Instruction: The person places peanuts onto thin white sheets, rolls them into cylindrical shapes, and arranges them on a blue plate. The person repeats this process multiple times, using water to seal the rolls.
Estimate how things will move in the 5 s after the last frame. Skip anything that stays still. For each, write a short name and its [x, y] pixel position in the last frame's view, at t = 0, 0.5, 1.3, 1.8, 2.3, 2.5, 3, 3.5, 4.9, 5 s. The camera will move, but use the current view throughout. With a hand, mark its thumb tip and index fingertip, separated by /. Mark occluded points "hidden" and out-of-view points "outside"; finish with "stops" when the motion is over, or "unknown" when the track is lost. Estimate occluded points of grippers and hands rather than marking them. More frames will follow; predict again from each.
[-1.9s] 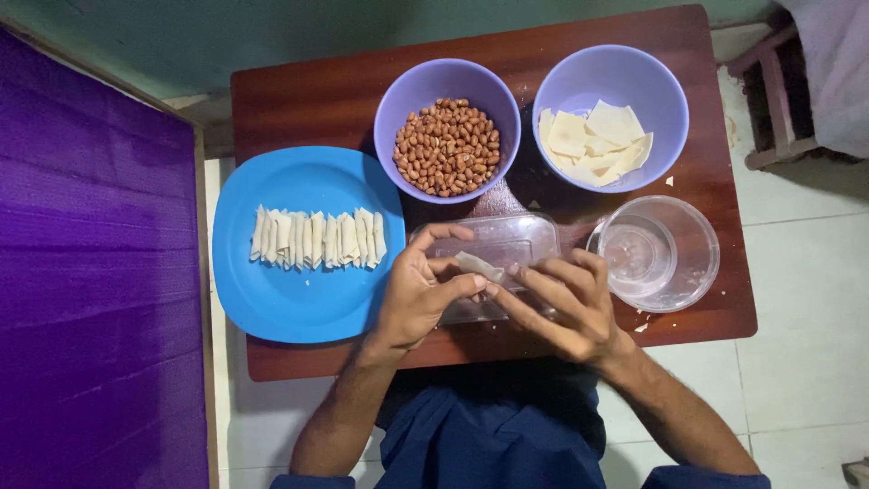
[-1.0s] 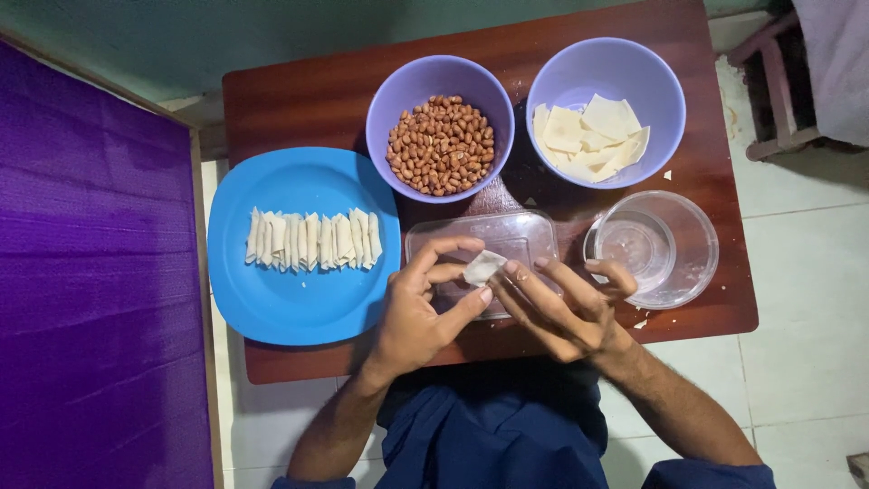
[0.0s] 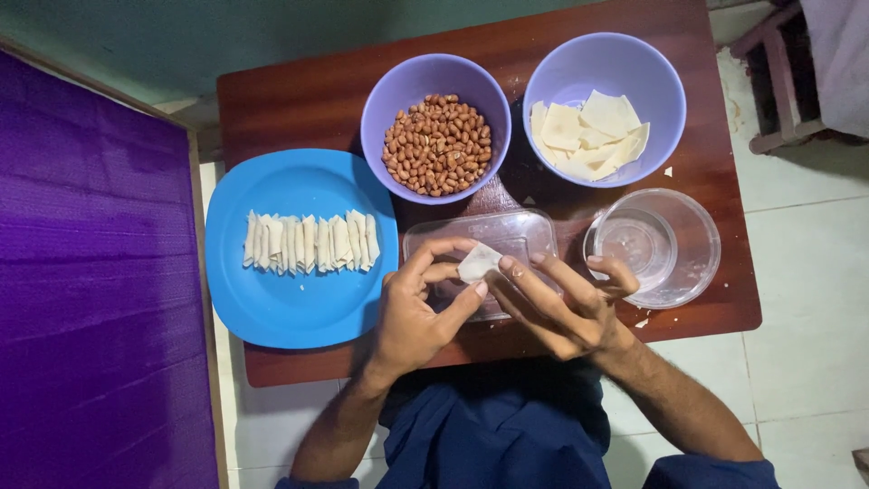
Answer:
left hand: [485, 290]/[479, 249] [479, 281]/[486, 245] [480, 278]/[478, 278] [477, 282]/[475, 282] [476, 280]/[474, 281] [477, 281]/[475, 281] [474, 279]/[474, 279] [473, 277]/[473, 277] [469, 269]/[468, 270] [468, 269]/[467, 271]
right hand: [505, 295]/[495, 292] [496, 290]/[494, 292] [494, 286]/[488, 282] [492, 285]/[489, 280] [495, 285]/[485, 282] [495, 284]/[488, 281] [492, 283]/[484, 276] [489, 284]/[482, 276] [486, 275]/[481, 265] [486, 273]/[479, 264]

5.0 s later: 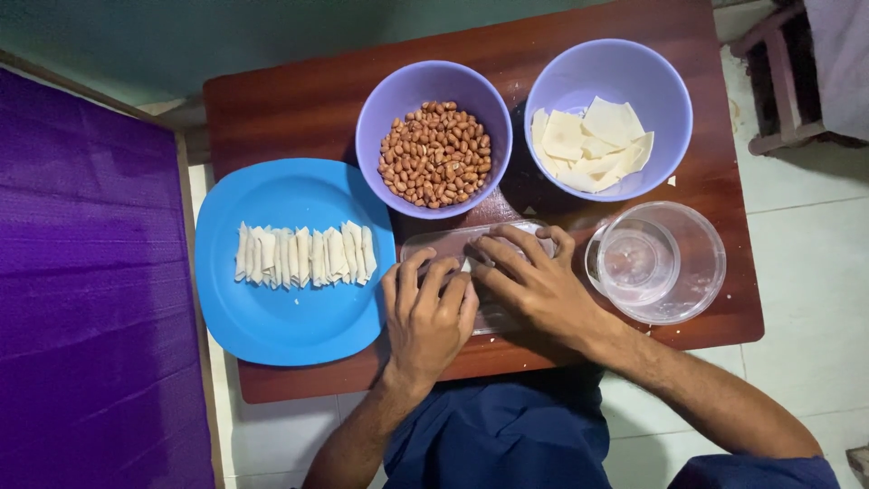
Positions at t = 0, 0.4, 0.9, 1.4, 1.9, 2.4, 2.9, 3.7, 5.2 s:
thin white dough sheet roll: [468, 265] [466, 266] hidden hidden hidden [468, 292] [469, 313] [492, 313] [489, 324]
left hand: [464, 278]/[464, 280] [463, 275]/[464, 277] [462, 273]/[464, 273] [463, 273]/[463, 271] [462, 271]/[464, 272] [476, 310]/[480, 299] [478, 320]/[484, 311] [491, 318]/[499, 320] [494, 331]/[497, 335]
right hand: [483, 281]/[476, 271] [484, 275]/[480, 276] [480, 275]/[478, 275] [478, 275]/[481, 280] [482, 274]/[483, 277] [494, 303]/[486, 288] [495, 350]/[490, 323] [597, 333]/[630, 313] [531, 357]/[537, 369]

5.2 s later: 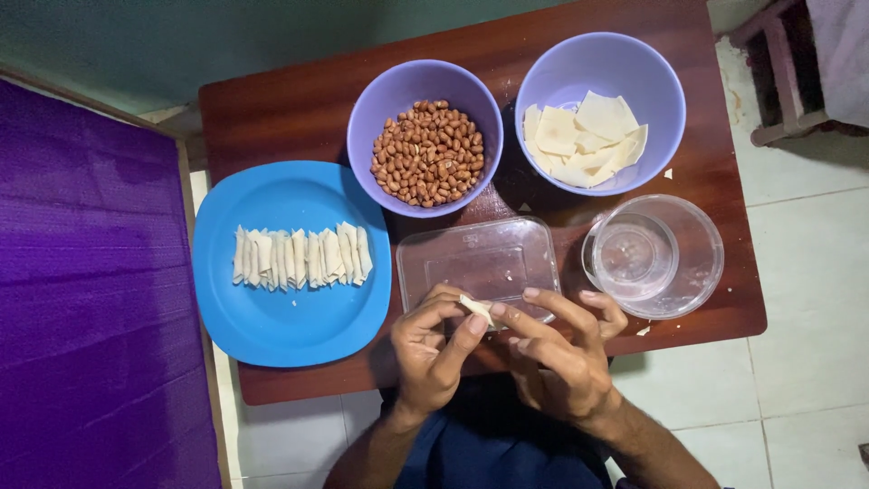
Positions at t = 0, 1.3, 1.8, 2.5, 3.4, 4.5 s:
left hand: [481, 317]/[485, 321] [485, 306]/[482, 312] [496, 320]/[481, 314] [497, 321]/[478, 315] [487, 336]/[477, 325] [468, 335]/[488, 324]
right hand: [518, 341]/[524, 353] [515, 314]/[491, 300] [511, 325]/[494, 307] [509, 326]/[492, 309] [513, 332]/[505, 303] [512, 332]/[514, 302]

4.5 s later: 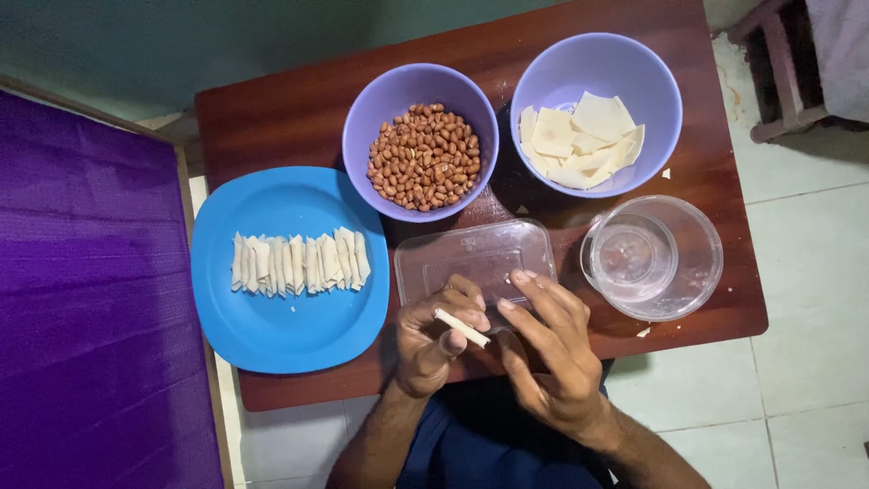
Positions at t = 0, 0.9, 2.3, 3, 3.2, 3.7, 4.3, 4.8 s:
thin white dough sheet roll: [462, 327] [480, 319] [487, 328] [490, 324] [488, 327] [480, 327] [492, 326] [489, 331]
left hand: [460, 340]/[482, 328] [480, 325]/[495, 308] [481, 328]/[474, 326] [489, 326]/[464, 329] [490, 336]/[454, 338] [483, 331]/[459, 311] [486, 340]/[480, 334] [488, 349]/[479, 362]
right hand: [506, 335]/[507, 305] [516, 353]/[532, 332] [492, 337]/[509, 290] [498, 331]/[501, 290] [497, 331]/[503, 292] [496, 336]/[511, 298] [497, 338]/[510, 303] [496, 341]/[509, 305]

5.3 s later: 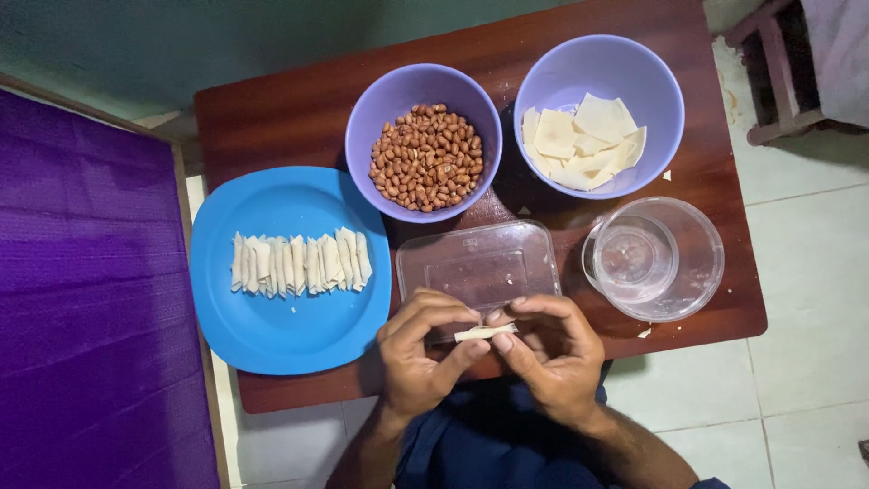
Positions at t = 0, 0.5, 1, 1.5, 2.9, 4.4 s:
left hand: [487, 344]/[474, 318] [479, 327]/[475, 310] [483, 328]/[456, 289] [482, 327]/[459, 288] [494, 325]/[462, 284] [494, 325]/[458, 285]
right hand: [500, 338]/[516, 309] [500, 341]/[517, 319] [484, 375]/[490, 319] [497, 374]/[510, 314] [522, 375]/[530, 361] [496, 328]/[495, 308]

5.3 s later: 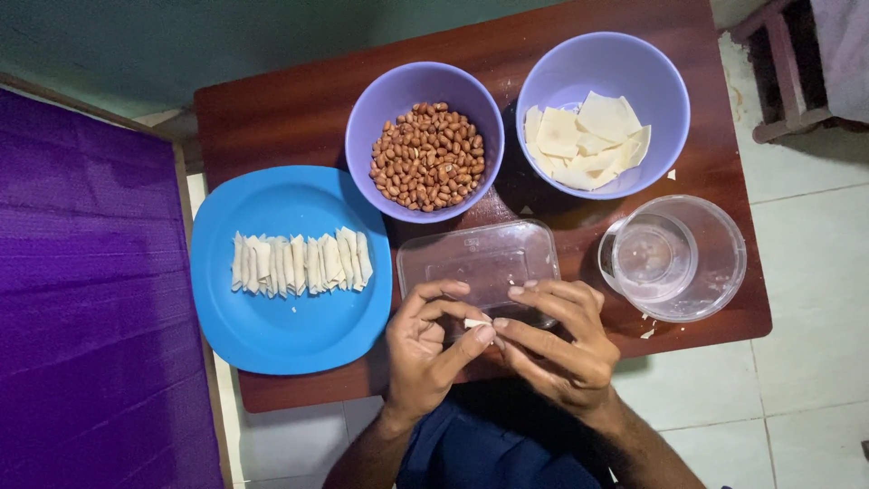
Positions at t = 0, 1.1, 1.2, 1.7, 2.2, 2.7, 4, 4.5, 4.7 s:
thin white dough sheet roll: [482, 325] [489, 335] [490, 335] [465, 340] [417, 354] [364, 333] [328, 277] stops
left hand: [490, 328]/[469, 293] [491, 341]/[472, 305] [490, 340]/[468, 305] [469, 347]/[453, 316] [413, 356]/[409, 356] [364, 330]/[355, 329] [332, 295]/[321, 290] stops
right hand: [500, 331]/[499, 323] [498, 344]/[519, 331] [494, 341]/[514, 313] [473, 348]/[475, 338] [420, 360]/[418, 351] [378, 325]/[383, 315] [310, 249]/[333, 263] [321, 251]/[334, 264] [321, 252]/[333, 265]

